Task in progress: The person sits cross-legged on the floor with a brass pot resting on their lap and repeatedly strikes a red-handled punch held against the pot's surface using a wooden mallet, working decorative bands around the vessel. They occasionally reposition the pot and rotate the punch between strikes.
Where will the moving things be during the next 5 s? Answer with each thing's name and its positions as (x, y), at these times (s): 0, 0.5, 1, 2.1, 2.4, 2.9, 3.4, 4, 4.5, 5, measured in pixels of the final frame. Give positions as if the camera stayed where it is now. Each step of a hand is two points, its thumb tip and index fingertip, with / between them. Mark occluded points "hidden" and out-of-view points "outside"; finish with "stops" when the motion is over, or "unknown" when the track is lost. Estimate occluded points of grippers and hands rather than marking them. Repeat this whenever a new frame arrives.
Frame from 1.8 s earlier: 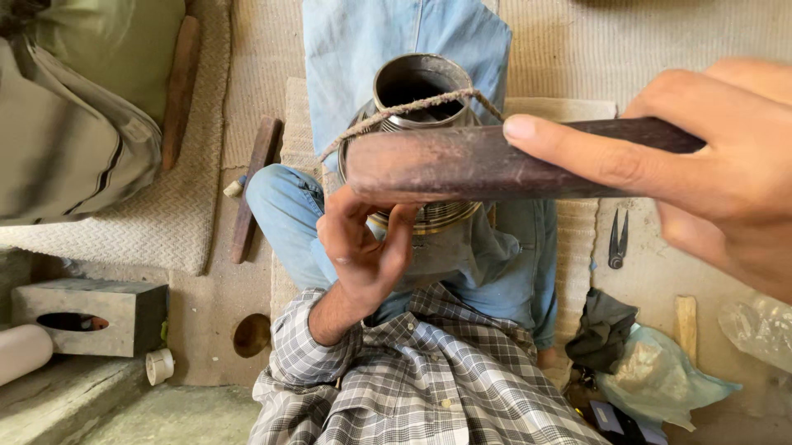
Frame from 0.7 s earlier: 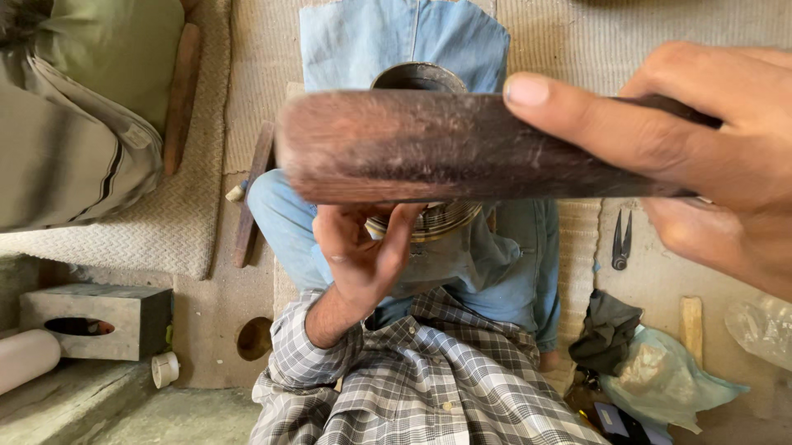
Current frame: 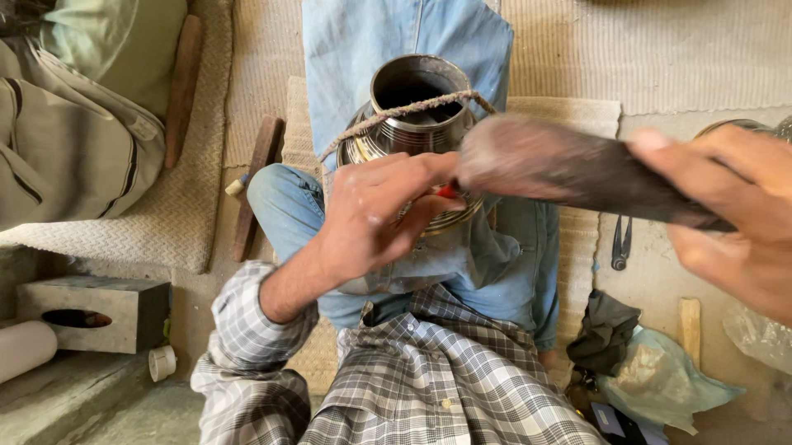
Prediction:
dark wooden mallet stick: (594, 173) (696, 221) (604, 266) (665, 215) (719, 156) (524, 136) (487, 169) (569, 141) (595, 193) (599, 236)
red-handled punch: (448, 190) (490, 208) (497, 236) (467, 195) (422, 175) hidden hidden (409, 187) (462, 205) (478, 225)
left hand: (447, 198)/(464, 159) (463, 217)/(515, 185) (470, 228)/(545, 225) (444, 201)/(495, 170) (418, 187)/(429, 143) (399, 185)/(378, 150) (391, 213)/(337, 181) (422, 196)/(406, 169) (457, 216)/(478, 180) (462, 232)/(512, 208)
right hand: (663, 220)/(676, 147) (618, 241)/(645, 236) (582, 266)/(594, 259) (622, 232)/(652, 213) (639, 210)/(679, 134) (662, 168)/(574, 94) (646, 169)/(521, 149) (675, 186)/(635, 105) (633, 231)/(652, 189) (597, 251)/(667, 235)

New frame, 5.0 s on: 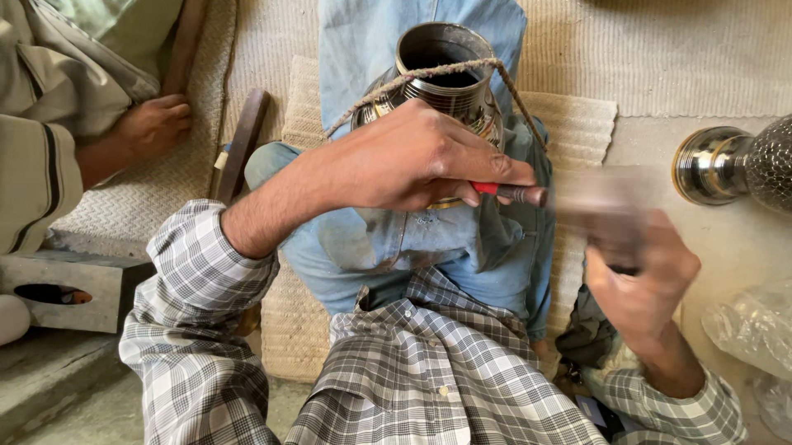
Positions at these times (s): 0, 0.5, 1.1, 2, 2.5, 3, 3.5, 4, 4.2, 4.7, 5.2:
dark wooden mallet stick: (606, 216) (613, 215) (762, 194) (578, 186) (659, 200) (746, 157) outside (628, 159) (653, 148) (637, 16) (668, 65)
red-handled punch: (497, 190) (492, 188) (469, 164) (383, 106) (331, 72) (402, 75) (407, 83) (414, 118) (405, 95) (394, 90) (389, 86)
banded brass pot: (436, 111) (436, 111) (436, 111) (436, 111) (426, 94) (403, 85) stops
left hand: (478, 199)/(535, 172) (488, 194)/(536, 171) (455, 179)/(486, 140) (432, 192)/(392, 150) (361, 103)/(323, 43) (406, 116)/(408, 30) (401, 121)/(425, 42) (402, 135)/(432, 82) (401, 134)/(426, 62) (396, 125)/(399, 44) (393, 122)/(396, 43)
right hand: (601, 233)/(678, 211) (591, 237)/(646, 213) (674, 210)/(738, 168) (717, 217)/(620, 131) (568, 213)/(620, 175) (620, 207)/(664, 178) (721, 178)/(741, 167) (700, 205)/(669, 129) (718, 197)/(754, 123) (684, 133)/(640, 15) (734, 117)/(732, 49)

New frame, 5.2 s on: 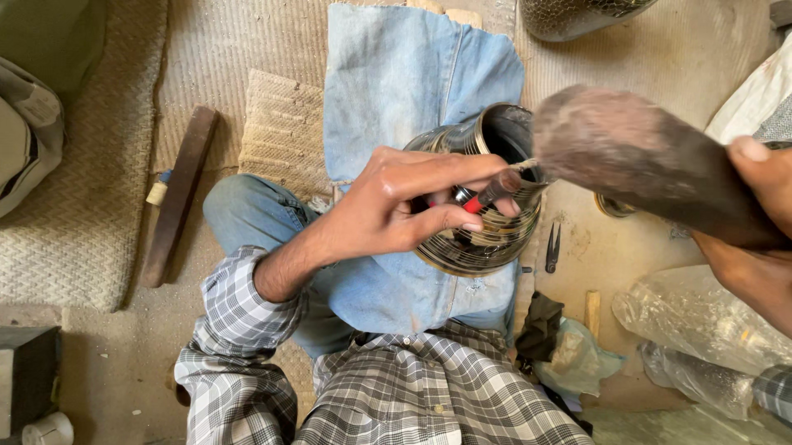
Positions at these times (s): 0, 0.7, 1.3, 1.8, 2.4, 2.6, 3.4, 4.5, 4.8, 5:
dark wooden mallet stick: (656, 163) (623, 242) (614, 290) (684, 146) (562, 145) (575, 107) (553, 137) (657, 169) (696, 240) (649, 265)
red-handled punch: (483, 198) (497, 230) (487, 261) (475, 186) (449, 194) (439, 201) (426, 194) (495, 209) (511, 237) (520, 261)
left hand: (479, 226)/(501, 166) (480, 248)/(526, 213) (471, 267)/(524, 252) (476, 216)/(486, 157) (456, 208)/(449, 153) (452, 213)/(442, 173) (448, 212)/(412, 175) (489, 233)/(509, 179) (497, 257)/(536, 221) (502, 271)/(558, 247)
right hand: (701, 209)/(708, 166) (665, 284)/(681, 254) (655, 293)/(696, 270) (680, 223)/(699, 194) (667, 174)/(620, 112) (678, 166)/(609, 108) (690, 161)/(572, 116) (696, 232)/(697, 204) (698, 276)/(727, 256) (673, 285)/(725, 271)

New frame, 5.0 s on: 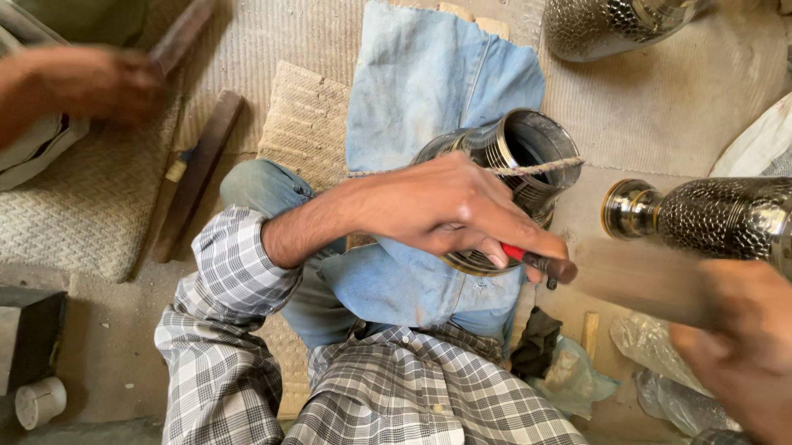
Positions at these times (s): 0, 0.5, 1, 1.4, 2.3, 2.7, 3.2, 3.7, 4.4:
dark wooden mallet stick: (650, 282) (721, 280) (688, 284) (722, 166) (589, 127) (631, 163) (613, 246) (719, 370) (613, 210)
red-handled punch: (526, 257) (521, 208) (513, 233) (490, 195) (459, 192) (472, 209) (495, 246) (507, 269) (484, 219)
left hand: (507, 267)/(563, 246) (502, 239)/(561, 190) (489, 251)/(548, 222) (481, 216)/(510, 163) (470, 218)/(460, 165) (480, 230)/(483, 185) (477, 248)/(520, 232) (477, 262)/(530, 258) (474, 239)/(509, 204)
right hand: (672, 304)/(722, 292) (653, 289)/(753, 271) (689, 298)/(701, 277) (665, 251)/(678, 231) (675, 174)/(636, 95) (671, 225)/(665, 178) (680, 281)/(691, 236) (665, 301)/(699, 265) (670, 246)/(691, 188)

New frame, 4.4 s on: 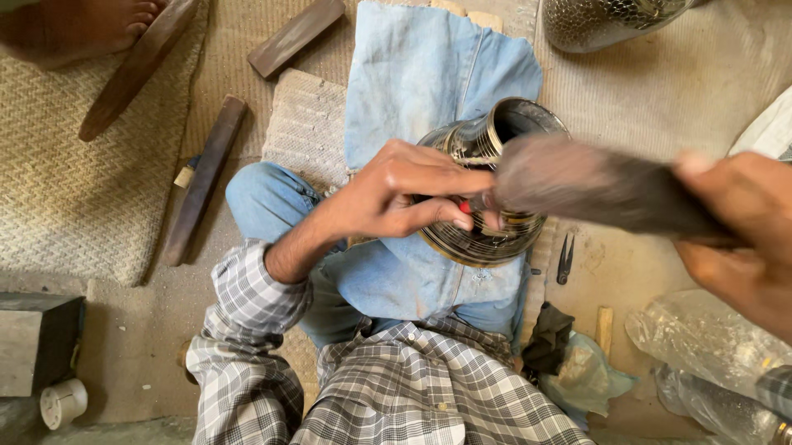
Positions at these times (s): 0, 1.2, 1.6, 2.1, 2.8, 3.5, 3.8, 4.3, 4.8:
dark wooden mallet stick: (613, 192) (736, 176) (624, 287) (657, 216) (653, 207) (643, 215) (664, 204) (636, 203) (723, 195)
red-handled punch: (474, 204) (528, 406) (737, 404) (564, 181) (587, 206) (594, 199) (597, 196) (584, 196) (571, 195)
banded brass pot: (489, 183) (489, 183) (489, 183) (538, 206) (610, 235) stops
left hand: (466, 225)/(498, 187) (499, 411)/(556, 427) (754, 370)/outside (553, 191)/(593, 165) (573, 202)/(609, 197) (564, 197)/(610, 190) (558, 193)/(632, 187) (532, 188)/(577, 184) (553, 195)/(590, 188)
right hand: (675, 227)/(693, 162) (655, 207)/(748, 149) (551, 264)/(607, 253) (572, 262)/(608, 235) (646, 250)/(743, 228) (663, 242)/(745, 269) (647, 240)/(741, 248) (687, 267)/(756, 261) (681, 236)/(674, 211)

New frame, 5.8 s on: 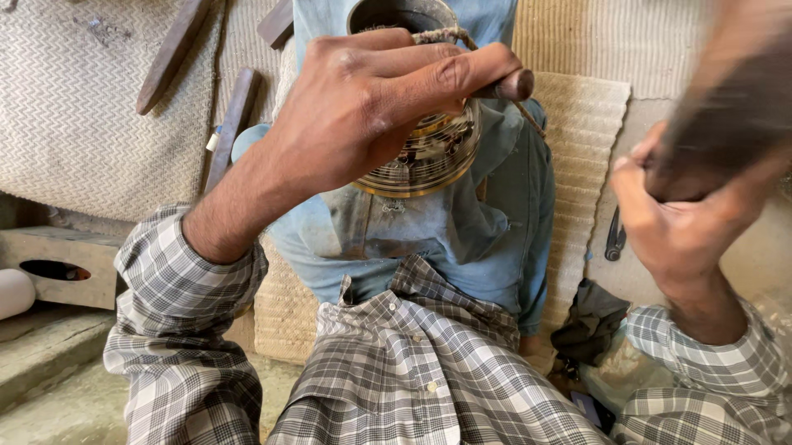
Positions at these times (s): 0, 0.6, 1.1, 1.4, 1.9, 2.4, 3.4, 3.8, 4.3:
dark wooden mallet stick: (724, 111) (676, 102) (512, 67) (533, 106) (534, 115) (501, 156) (623, 86) (657, 132) (564, 163)
red-handled punch: (493, 88) (422, 73) hidden hidden hidden hidden (452, 96) (494, 114) (502, 152)
left hand: (443, 98)/(497, 60) (427, 74)/(421, 27) (390, 100)/(364, 85) (393, 109)/(351, 81) (393, 127)/(334, 96) (395, 131)/(358, 105) (436, 100)/(445, 69) (469, 112)/(510, 90) (457, 130)/(514, 129)
right hand: (624, 154)/(695, 115) (628, 163)/(746, 113) (647, 168)/(670, 100) (646, 189)/(631, 126) (700, 157)/(616, 120) (638, 195)/(623, 143) (666, 153)/(690, 92) (593, 169)/(642, 128) (563, 204)/(610, 173)

